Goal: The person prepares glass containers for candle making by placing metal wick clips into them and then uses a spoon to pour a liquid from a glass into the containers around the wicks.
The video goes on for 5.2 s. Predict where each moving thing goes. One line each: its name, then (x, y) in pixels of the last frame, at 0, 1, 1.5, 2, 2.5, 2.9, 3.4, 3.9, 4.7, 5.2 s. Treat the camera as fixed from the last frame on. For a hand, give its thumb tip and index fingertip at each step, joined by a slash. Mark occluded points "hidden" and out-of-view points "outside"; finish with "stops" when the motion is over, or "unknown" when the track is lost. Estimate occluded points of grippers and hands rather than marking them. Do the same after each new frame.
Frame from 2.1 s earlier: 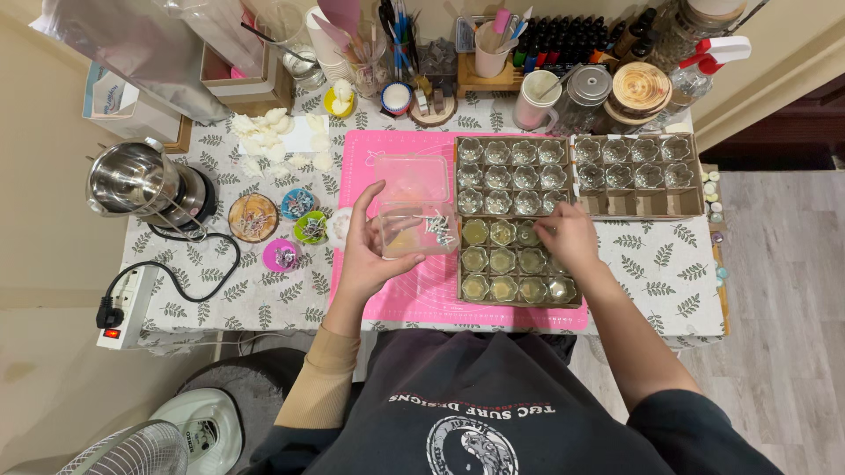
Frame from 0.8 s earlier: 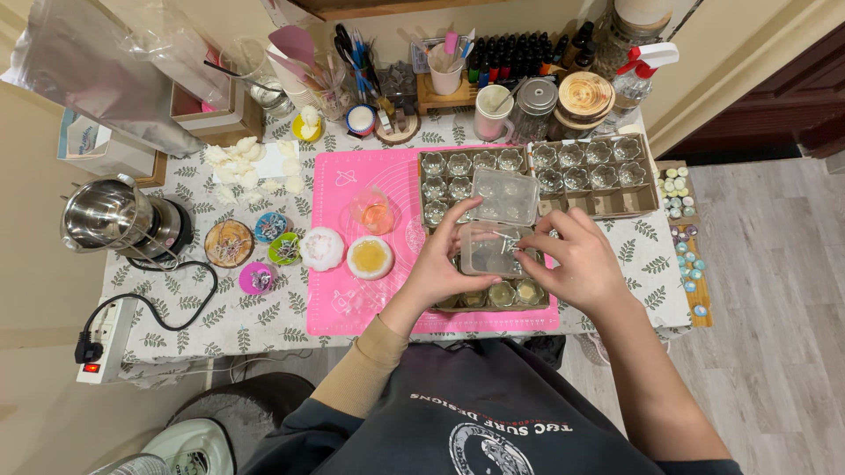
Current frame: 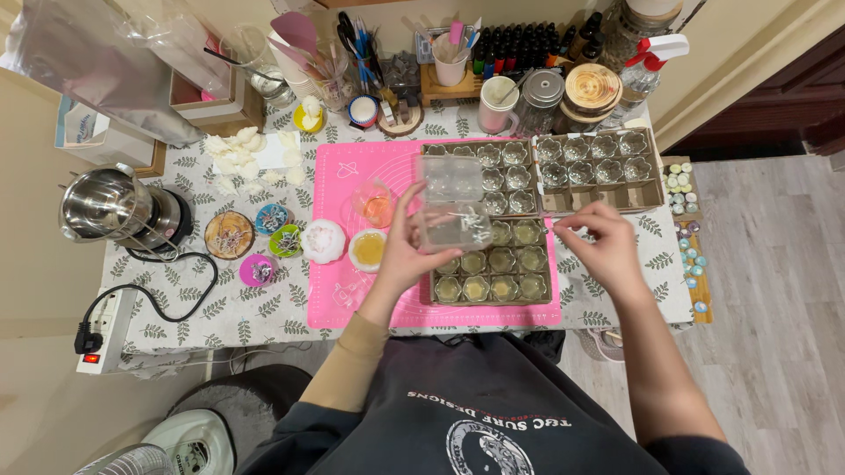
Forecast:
clear plastic hinged box: (453, 211) (392, 216) (394, 216) (404, 216) (442, 220) (436, 221) (426, 223) (362, 217) (334, 213) (336, 216)
small wick with metal clip: (554, 230) (526, 235) stops
small wick with metal clip: hidden hidden hidden hidden hidden (457, 228) (449, 231) (459, 246) (449, 260) (447, 263)
left hand: (459, 256)/(422, 183) (406, 259)/(361, 193) (407, 257)/(365, 192) (415, 259)/(375, 190) (447, 272)/(418, 196) (442, 272)/(412, 196) (431, 274)/(399, 196) (373, 258)/(330, 191) (344, 257)/(305, 188) (342, 259)/(308, 191)
right hand: (559, 231)/(561, 224) (529, 236)/(529, 231) (528, 239)/(530, 234) (536, 229)/(539, 222) (473, 235)/(472, 222) (466, 234)/(464, 226) (458, 231)/(459, 225) (466, 246)/(465, 241) (450, 261)/(451, 257) (449, 263)/(451, 259)

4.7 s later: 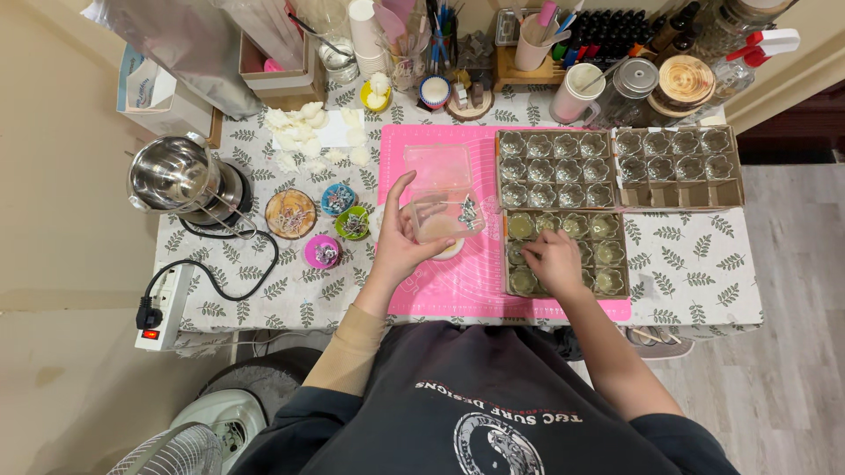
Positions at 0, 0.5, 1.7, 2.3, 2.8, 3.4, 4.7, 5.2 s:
clear plastic hinged box: (442, 201) (442, 203) (522, 220) (498, 212) (485, 218) (482, 215) (567, 230) (545, 218)
small wick with metal clip: hidden hidden (536, 244) (576, 244) (548, 256) (548, 257) hidden hidden
small wick with metal clip: hidden hidden hidden hidden hidden hidden (590, 246) (629, 239)
left hand: (450, 245)/(413, 173) (447, 248)/(413, 176) (521, 273)/(502, 192) (505, 261)/(476, 186) (490, 264)/(462, 189) (489, 262)/(461, 188) (562, 281)/(551, 200) (546, 264)/(523, 191)
right hand: (525, 253)/(526, 250) (523, 255)/(525, 251) (542, 256)/(541, 243) (587, 245)/(587, 237) (552, 257)/(553, 253) (552, 260)/(553, 255) (593, 253)/(597, 246) (632, 240)/(636, 236)

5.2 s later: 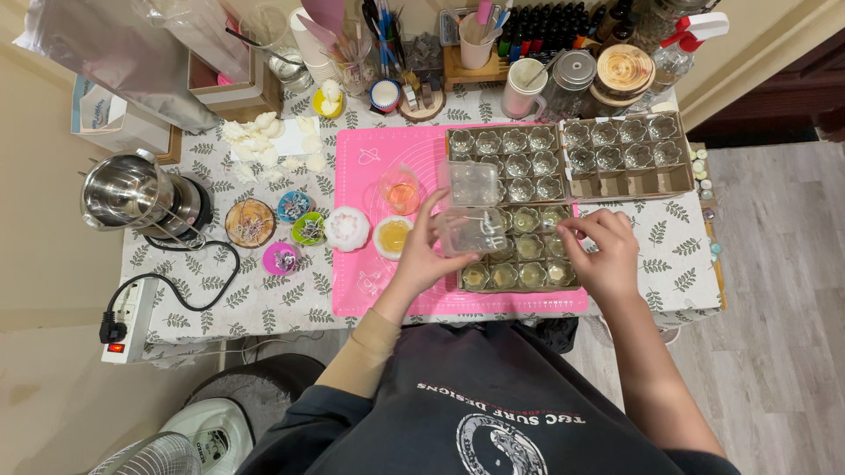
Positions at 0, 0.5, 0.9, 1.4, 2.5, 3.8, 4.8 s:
clear plastic hinged box: (471, 214) (454, 214) (458, 214) (462, 214) (510, 227) (498, 214) (482, 209)
small wick with metal clip: (557, 228) (531, 247) stops
small wick with metal clip: hidden hidden hidden hidden hidden (533, 234) (566, 246)
left hand: (476, 259)/(448, 189) (461, 259)/(430, 189) (464, 260)/(433, 189) (467, 261)/(439, 189) (511, 278)/(493, 198) (501, 263)/(477, 186) (482, 255)/(452, 183)
right hand: (562, 230)/(565, 226) (532, 247)/(536, 245) (532, 247)/(535, 245) (543, 239)/(547, 236) (534, 246)/(534, 237) (540, 236)/(546, 231) (567, 247)/(571, 243)

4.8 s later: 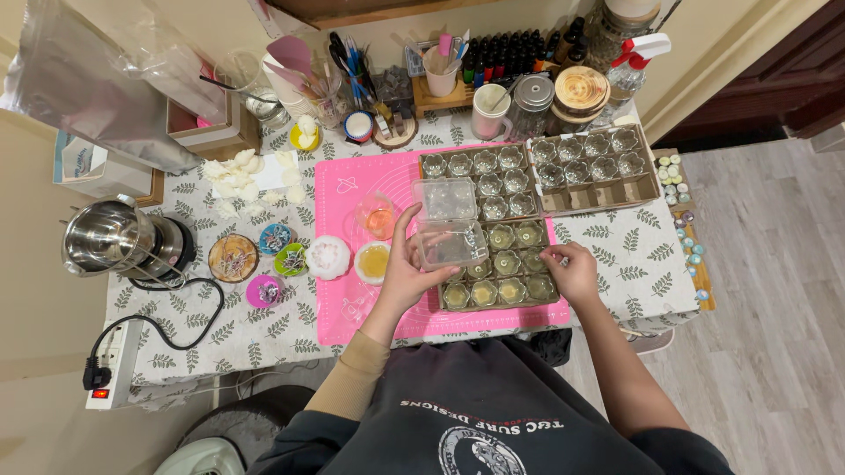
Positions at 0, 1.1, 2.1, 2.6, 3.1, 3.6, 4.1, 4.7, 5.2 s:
small wick with metal clip: (543, 256) (538, 230) (528, 258) stops
right hand: (544, 257)/(547, 253) (541, 234)/(544, 226) (550, 268)/(529, 260) (551, 272)/(527, 259) (551, 272)/(526, 260) (550, 272)/(526, 261) (550, 274)/(528, 262) (553, 267)/(536, 256) (540, 259)/(539, 255)

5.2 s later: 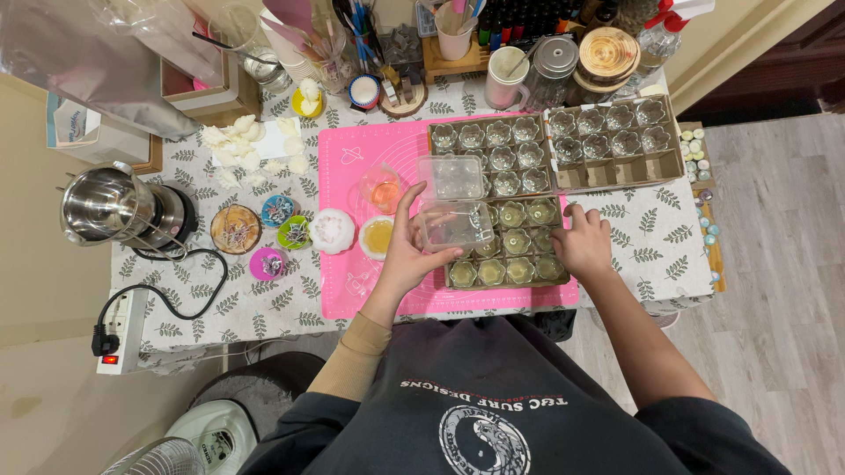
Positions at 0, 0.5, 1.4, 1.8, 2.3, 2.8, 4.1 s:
clear plastic hinged box: (454, 207) (453, 207) (454, 208) (456, 208) (467, 207) (459, 211) (351, 217)
small wick with metal clip: hidden hidden hidden hidden hidden (482, 219) (451, 277)
left hand: (458, 253)/(423, 184) (456, 254)/(422, 184) (457, 253)/(422, 184) (459, 255)/(424, 183) (472, 261)/(440, 183) (462, 267)/(432, 187) (358, 265)/(323, 190)
right hand: (556, 240)/(554, 236) (550, 240)/(551, 235) (553, 241)/(550, 236) (567, 225)/(570, 221) (506, 232)/(505, 218) (493, 220)/(493, 209) (459, 279)/(460, 274)

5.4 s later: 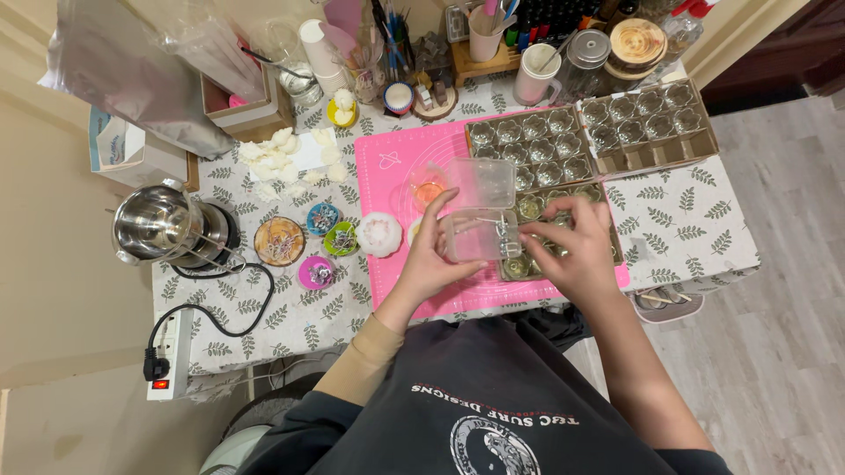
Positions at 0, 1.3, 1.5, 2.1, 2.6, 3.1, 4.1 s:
clear plastic hinged box: (481, 215) (512, 206) (502, 203) (497, 205) (495, 203) (497, 201) (560, 206)
small wick with metal clip: (516, 236) (579, 230) (565, 247) (548, 256) (547, 256) (548, 257) hidden
left hand: (484, 270)/(456, 191) (517, 258)/(488, 184) (508, 253)/(478, 181) (500, 253)/(471, 182) (503, 252)/(471, 181) (502, 250)/(472, 178) (565, 259)/(541, 182)
right hand: (524, 241)/(525, 230) (582, 234)/(585, 226) (572, 247)/(576, 240) (553, 259)/(555, 252) (550, 260)/(551, 252) (557, 255)/(560, 248) (583, 222)/(585, 207)

